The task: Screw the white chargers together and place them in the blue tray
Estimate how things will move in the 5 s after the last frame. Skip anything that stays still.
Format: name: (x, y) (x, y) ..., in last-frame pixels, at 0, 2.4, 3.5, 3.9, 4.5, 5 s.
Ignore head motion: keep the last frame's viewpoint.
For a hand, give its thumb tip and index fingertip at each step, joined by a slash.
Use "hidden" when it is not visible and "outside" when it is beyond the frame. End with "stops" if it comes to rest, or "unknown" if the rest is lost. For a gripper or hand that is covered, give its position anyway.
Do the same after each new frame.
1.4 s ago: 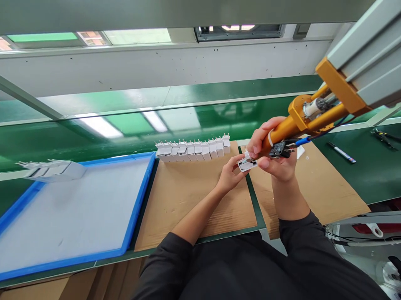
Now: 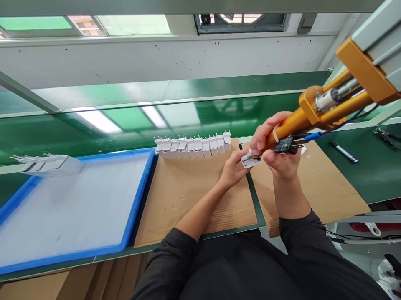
orange and silver pneumatic tool: (323, 103) hidden (281, 112) (301, 92) (309, 88) (342, 94)
white plug charger: (251, 160) (218, 156) (215, 167) (214, 168) (215, 172) (216, 174)
left hand: (252, 166)/(250, 151) (225, 161)/(220, 153) (221, 167)/(223, 161) (223, 170)/(220, 164) (225, 177)/(222, 169) (223, 180)/(223, 173)

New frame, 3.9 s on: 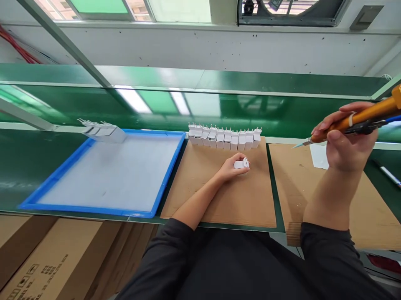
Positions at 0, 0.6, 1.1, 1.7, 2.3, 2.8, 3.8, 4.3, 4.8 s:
orange and silver pneumatic tool: (395, 102) outside outside outside stops
white plug charger: (241, 164) (240, 169) (240, 170) (242, 169) (243, 170) (241, 170) (232, 155) (220, 158) (211, 165)
white plug charger: hidden hidden (296, 122) (296, 122) (296, 122) (296, 122) (276, 118) (264, 156) (245, 190)
left hand: (251, 169)/(247, 162) (251, 175)/(248, 167) (249, 179)/(248, 171) (246, 177)/(246, 165) (244, 176)/(245, 167) (239, 177)/(244, 167) (228, 160)/(228, 154) (216, 163)/(216, 157) (221, 173)/(218, 159)
right hand: (325, 133)/(344, 109) (327, 135)/(344, 111) (349, 134)/(367, 123) (245, 175)/(242, 159) (242, 173)/(241, 163) (241, 173)/(242, 159) (276, 122)/(281, 121) (270, 161)/(273, 160) (256, 191)/(255, 171)

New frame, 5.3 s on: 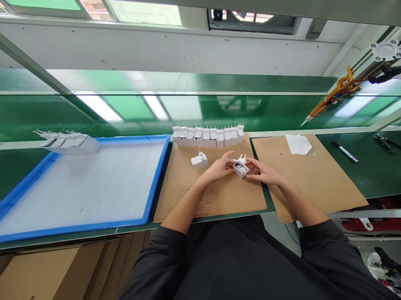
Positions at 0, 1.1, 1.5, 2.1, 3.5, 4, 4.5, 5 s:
orange and silver pneumatic tool: (344, 86) (344, 86) (344, 86) (337, 89) (339, 99) (342, 99) (344, 99) (353, 99)
white plug charger: (241, 167) (240, 155) (234, 154) (245, 152) (304, 135) (304, 135) (302, 135) (286, 144)
left hand: (234, 171)/(235, 152) (236, 167)/(236, 156) (236, 165)/(233, 156) (240, 162)/(239, 152) (261, 153)/(261, 143) (261, 153)/(261, 142) (261, 153)/(260, 140) (264, 157)/(261, 146)
right hand: (246, 177)/(241, 161) (238, 170)/(240, 156) (299, 139)/(299, 141) (319, 111)/(324, 97) (297, 138)/(294, 114) (299, 137)/(295, 114) (299, 137)/(298, 114) (300, 143)/(298, 117)

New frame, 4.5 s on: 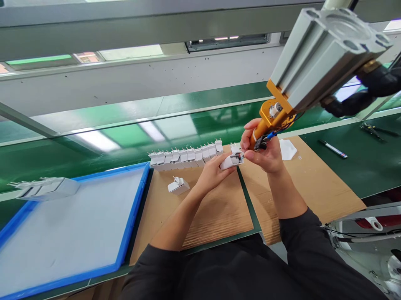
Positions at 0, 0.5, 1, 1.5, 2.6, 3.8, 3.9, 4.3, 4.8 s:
orange and silver pneumatic tool: (274, 111) (274, 113) (273, 114) (272, 114) (279, 103) (282, 90) stops
white plug charger: (232, 159) (239, 164) (242, 163) (244, 163) (230, 170) stops
left hand: (235, 167)/(234, 154) (242, 170)/(238, 158) (246, 168)/(242, 156) (246, 168)/(242, 155) (231, 178)/(230, 167) (232, 178)/(229, 170) stops
right hand: (245, 156)/(246, 129) (243, 163)/(244, 132) (242, 164)/(243, 133) (243, 162)/(242, 133) (250, 140)/(255, 120) (223, 175)/(225, 170) (226, 172)/(227, 170) (234, 172)/(230, 170) (234, 171)/(231, 168)

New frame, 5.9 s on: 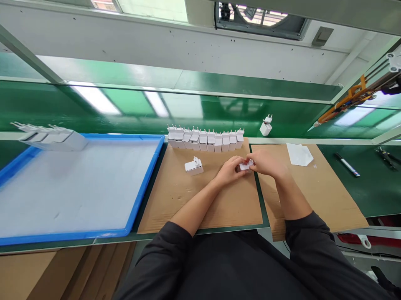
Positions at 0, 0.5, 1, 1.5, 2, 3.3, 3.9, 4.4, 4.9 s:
white plug charger: (194, 167) (194, 167) (194, 167) (194, 167) (193, 165) (87, 133) (87, 133) (84, 140) (84, 140)
white plug charger: (246, 166) (247, 165) (243, 161) (234, 170) (198, 174) (94, 136) (97, 137) (90, 139) (99, 144)
white plug charger: (266, 127) (266, 127) (252, 127) (263, 151) (263, 152) (257, 146) (255, 145) (256, 145) (258, 153)
left hand: (248, 172)/(247, 165) (246, 170)/(247, 167) (242, 166)/(244, 162) (229, 174)/(232, 172) (195, 180)/(196, 175) (100, 137)/(91, 132) (103, 141)/(98, 148) (107, 135)/(97, 146) (232, 166)/(231, 156)
right hand: (252, 166)/(248, 165) (258, 134)/(265, 128) (255, 131)/(258, 129) (263, 151)/(265, 150) (262, 151)/(264, 148) (263, 149)/(267, 148) (263, 149)/(268, 147) (261, 153)/(265, 149) (252, 162)/(254, 144)

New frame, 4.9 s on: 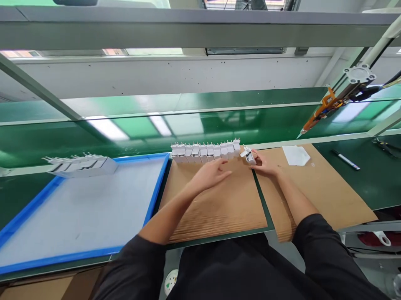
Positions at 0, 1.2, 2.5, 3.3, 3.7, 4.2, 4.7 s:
orange and silver pneumatic tool: (330, 100) (330, 100) (321, 112) stops
left hand: (231, 173)/(229, 164) (251, 169)/(251, 153) (251, 163)/(251, 152) (256, 164)/(256, 153) stops
right hand: (251, 167)/(251, 151) (256, 157)/(254, 155) (280, 147)/(285, 123) (280, 147)/(281, 125) stops

